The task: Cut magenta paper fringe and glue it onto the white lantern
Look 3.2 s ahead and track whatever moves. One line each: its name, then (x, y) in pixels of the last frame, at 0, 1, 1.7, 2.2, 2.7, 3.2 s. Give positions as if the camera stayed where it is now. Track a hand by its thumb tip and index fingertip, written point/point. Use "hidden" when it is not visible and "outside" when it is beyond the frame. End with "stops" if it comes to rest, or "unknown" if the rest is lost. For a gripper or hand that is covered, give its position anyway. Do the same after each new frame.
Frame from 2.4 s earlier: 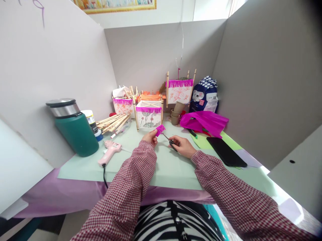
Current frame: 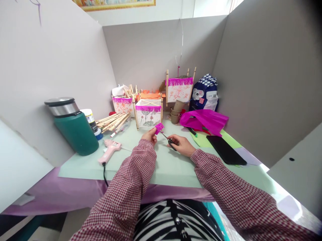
black-handled scissors: (169, 139) (169, 140) (170, 140) (171, 137) (176, 141) (179, 140)
right hand: (168, 145)/(168, 140) (170, 144)/(168, 140) (169, 144)/(168, 140) (173, 143)/(170, 138) (179, 143)/(180, 142) (170, 134)/(169, 136)

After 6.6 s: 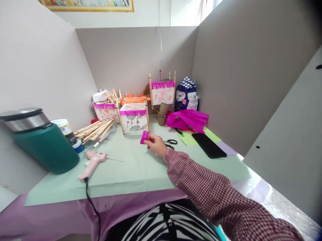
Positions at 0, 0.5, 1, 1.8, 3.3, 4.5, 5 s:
black-handled scissors: (167, 143) (167, 143) (167, 143) (167, 143) (167, 143) (149, 146) (151, 144)
right hand: (143, 142)/(144, 142) (143, 142)/(143, 142) (146, 136)/(147, 137) (151, 133)/(153, 129) (161, 137)/(161, 136) (158, 149)/(155, 143) (158, 147)/(155, 142)

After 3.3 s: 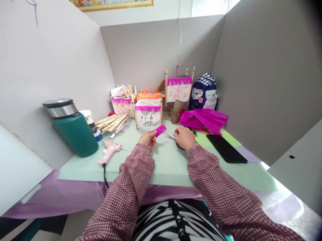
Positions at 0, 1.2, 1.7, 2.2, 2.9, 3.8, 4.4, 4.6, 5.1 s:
small folded magenta paper strip: (160, 131) (157, 128) stops
black-handled scissors: (176, 141) (166, 140) stops
left hand: (158, 130)/(156, 131) (152, 129)/(153, 130) stops
right hand: (175, 134)/(175, 133) (171, 145)/(168, 139) (172, 143)/(168, 138) (173, 144)/(170, 139) (170, 144)/(168, 138) (167, 144)/(164, 138) stops

